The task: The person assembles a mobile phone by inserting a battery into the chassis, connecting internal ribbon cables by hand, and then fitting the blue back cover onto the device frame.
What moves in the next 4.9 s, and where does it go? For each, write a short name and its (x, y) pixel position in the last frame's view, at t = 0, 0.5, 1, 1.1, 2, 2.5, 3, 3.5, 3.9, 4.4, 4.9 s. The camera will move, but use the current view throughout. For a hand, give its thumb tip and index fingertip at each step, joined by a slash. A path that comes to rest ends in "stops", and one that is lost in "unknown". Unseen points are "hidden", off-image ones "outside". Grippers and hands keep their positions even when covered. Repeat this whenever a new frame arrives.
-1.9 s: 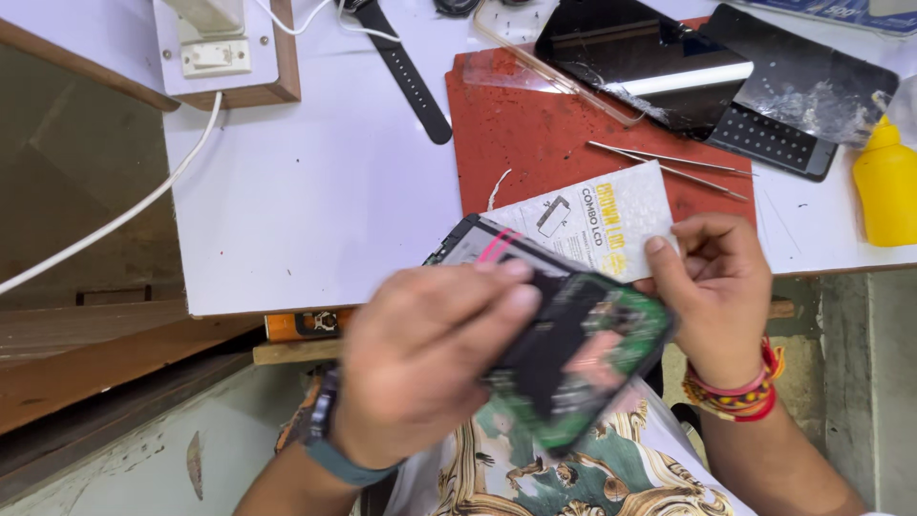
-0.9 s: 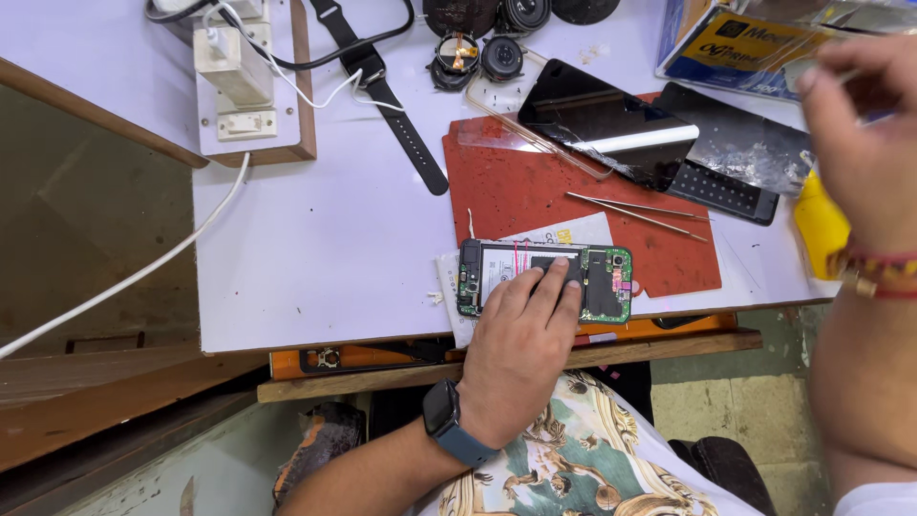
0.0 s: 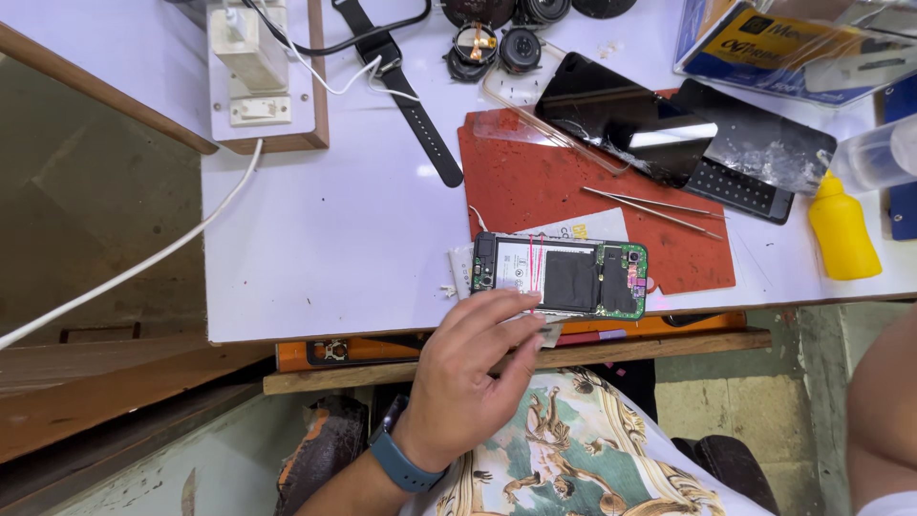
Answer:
blue phone back frame: hidden (585, 239) (620, 252) (609, 275) (614, 287) (609, 271) (622, 260) (636, 255) (640, 249) (644, 250) (629, 249)
left hand: (535, 345)/(538, 321) (624, 401)/(596, 287) (547, 338)/(550, 258) (527, 321)/(544, 254) (598, 355)/(614, 260) (592, 332)/(599, 235) (606, 309)/(611, 238) (630, 306)/(630, 232) (630, 289)/(639, 245) (637, 289)/(636, 250) (644, 279)/(615, 295)

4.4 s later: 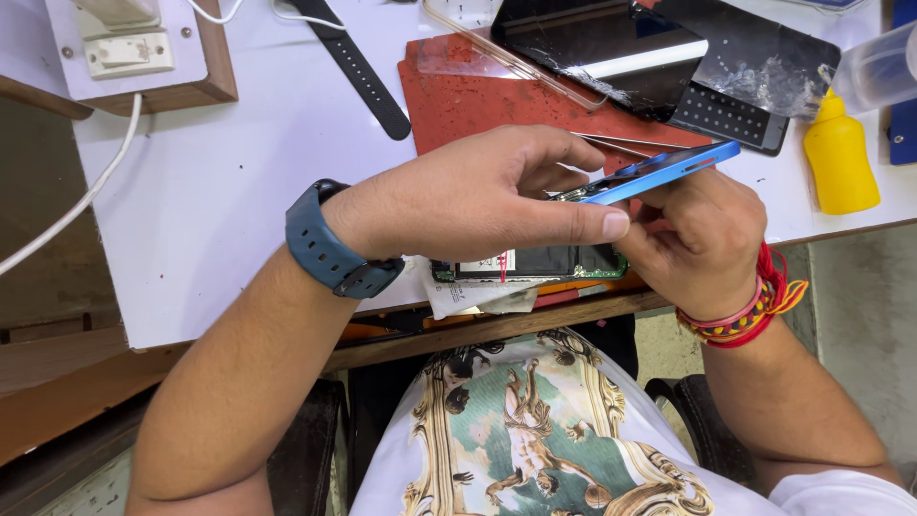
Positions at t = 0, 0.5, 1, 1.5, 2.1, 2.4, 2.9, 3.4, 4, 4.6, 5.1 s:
blue phone back frame: (623, 182) (605, 182) (606, 189) (603, 182) (604, 173) (588, 194) (560, 222) (550, 223) (548, 221) (548, 219) (553, 213)
left hand: (615, 230)/(615, 184) (623, 217)/(592, 239) (622, 228)/(587, 234) (613, 233)/(582, 196) (613, 218)/(583, 184) (596, 254)/(578, 176) (564, 284)/(568, 178) (558, 290)/(560, 190) (550, 285)/(561, 193) (550, 278)/(558, 196) (559, 269)/(559, 192)
right hand: (608, 208)/(630, 196) (615, 210)/(635, 193) (612, 212)/(631, 209) (588, 203)/(592, 181) (592, 214)/(591, 178) (626, 206)/(624, 172) (640, 208)/(653, 199) (649, 205)/(647, 194) (652, 205)/(652, 196) (633, 248)/(640, 198) (622, 259)/(628, 190)

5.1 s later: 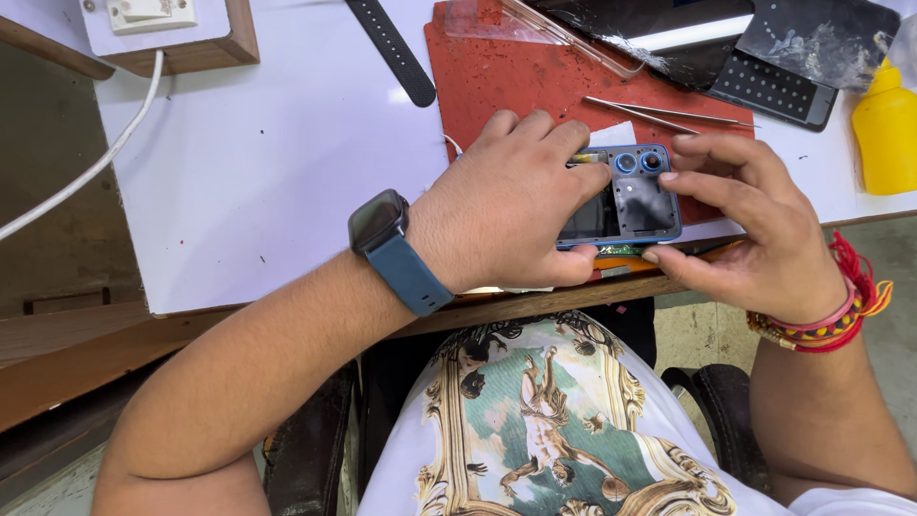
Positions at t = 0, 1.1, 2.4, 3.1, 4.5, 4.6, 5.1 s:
blue phone back frame: (585, 201) (600, 203) (606, 199) (615, 196) (613, 201) (615, 202) (621, 205)
left hand: (588, 260)/(593, 178) (604, 265)/(583, 186) (606, 261)/(589, 178) (595, 254)/(575, 178) (605, 257)/(564, 199) (605, 260)/(566, 199) (616, 272)/(564, 218)
right hand: (654, 252)/(668, 179) (678, 226)/(677, 160) (676, 219)/(681, 157) (679, 222)/(682, 159) (681, 207)/(692, 154) stops

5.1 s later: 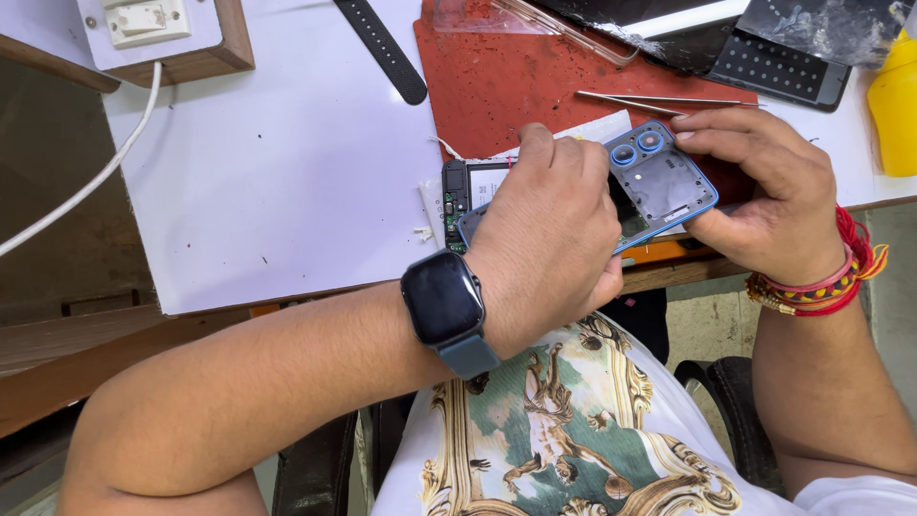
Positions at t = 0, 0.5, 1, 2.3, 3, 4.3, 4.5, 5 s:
opened phone chassis with replacement screen: (487, 189) (487, 189) (487, 189) (487, 189) (487, 189) (560, 199) (557, 203) (560, 223)
blue phone back frame: (613, 193) (616, 193) (610, 197) (600, 192) (571, 171) (559, 199) (557, 203) (564, 224)
pink rubber band: hidden (511, 172) (511, 172) (511, 172) (511, 172) (521, 235) (523, 238) (519, 243)
left hand: (608, 262)/(555, 208) (596, 263)/(557, 208) (586, 251)/(547, 213) (563, 222)/(550, 197) (511, 284)/(509, 260) (523, 214)/(518, 151) (523, 201)/(530, 142) (536, 233)/(538, 173)
right hand: (672, 195)/(686, 138) (673, 201)/(685, 140) (672, 206)/(681, 144) (667, 206)/(676, 147) (672, 169)/(677, 140) (681, 240)/(690, 213) (683, 239)/(692, 213) (703, 225)/(707, 205)

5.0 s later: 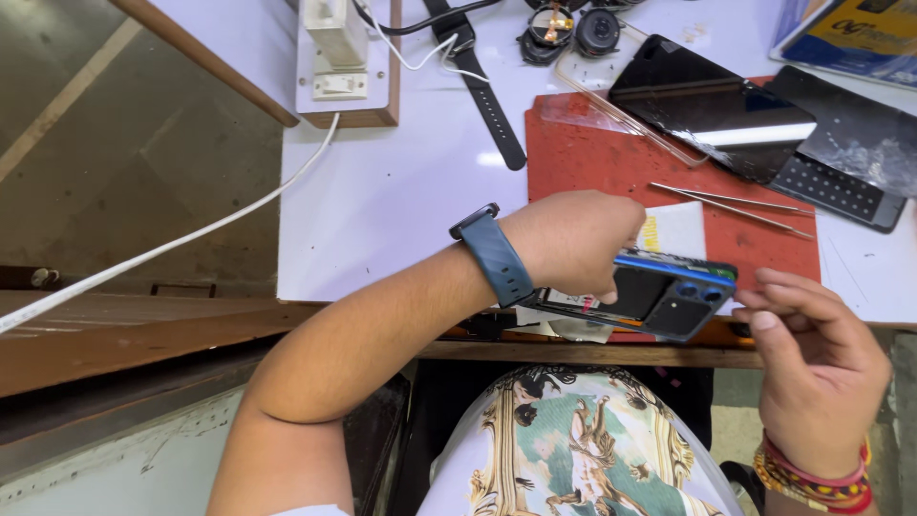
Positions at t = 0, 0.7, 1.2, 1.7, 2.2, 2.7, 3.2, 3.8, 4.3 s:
opened phone chassis with replacement screen: (630, 290) (697, 270) (648, 292) (625, 313) (629, 314) (610, 298) (590, 287) (563, 273) (545, 283)
blue phone back frame: (630, 292) (703, 273) (654, 292) (596, 318) (604, 326) (598, 299) (578, 288) (540, 285) (524, 294)
pink rubber band: (587, 302) (677, 305) (627, 311) (617, 353) (619, 366) (630, 352) (640, 350) (631, 371) (729, 379)
left hand: (605, 296)/(613, 245) (672, 291)/(647, 260) (684, 321)/(659, 248) (620, 302)/(658, 305) (630, 323)/(657, 307) (618, 298)/(623, 275) (594, 267)/(594, 249) (531, 237)/(579, 241) (533, 271)/(568, 238)
right hand: (762, 316)/(768, 298) (733, 320)/(714, 272) (667, 343)/(684, 274) (637, 370)/(639, 343) (634, 375)/(641, 353) (634, 423)/(655, 368) (629, 424)/(692, 427) (656, 437)/(731, 455) (727, 378)/(750, 405)

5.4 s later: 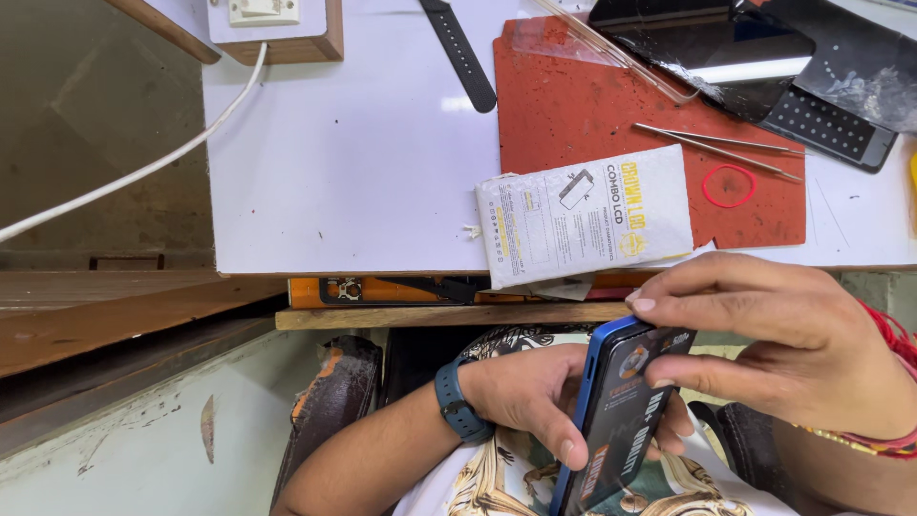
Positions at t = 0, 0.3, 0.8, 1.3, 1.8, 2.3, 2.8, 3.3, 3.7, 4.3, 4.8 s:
opened phone chassis with replacement screen: (623, 416) (637, 416) (639, 380) (639, 383) (632, 383) (625, 390) (641, 405) (643, 398) (644, 402) (640, 408) (628, 397)
blue phone back frame: (585, 401) (590, 402) (585, 350) (580, 349) (579, 350) (577, 346) (584, 354) (623, 331) (645, 347) (647, 357) (636, 331)
left hand: (576, 462)/(647, 413) (579, 458)/(672, 394) (632, 414)/(659, 387) (628, 413)/(662, 383) (594, 385)/(653, 366) (612, 404)/(649, 380) (615, 425)/(650, 418) (605, 384)/(627, 328) (607, 381)/(628, 355) (595, 373)/(610, 338) (579, 365)/(599, 314)
right hand: (668, 384)/(651, 309) (678, 381)/(644, 299) (668, 358)/(661, 293) (683, 355)/(684, 295) (683, 335)/(674, 312) (697, 400)/(688, 359) (683, 357)/(674, 322) (686, 345)/(677, 313) (701, 378)/(694, 330) (695, 386)/(691, 342) (687, 396)/(668, 367)

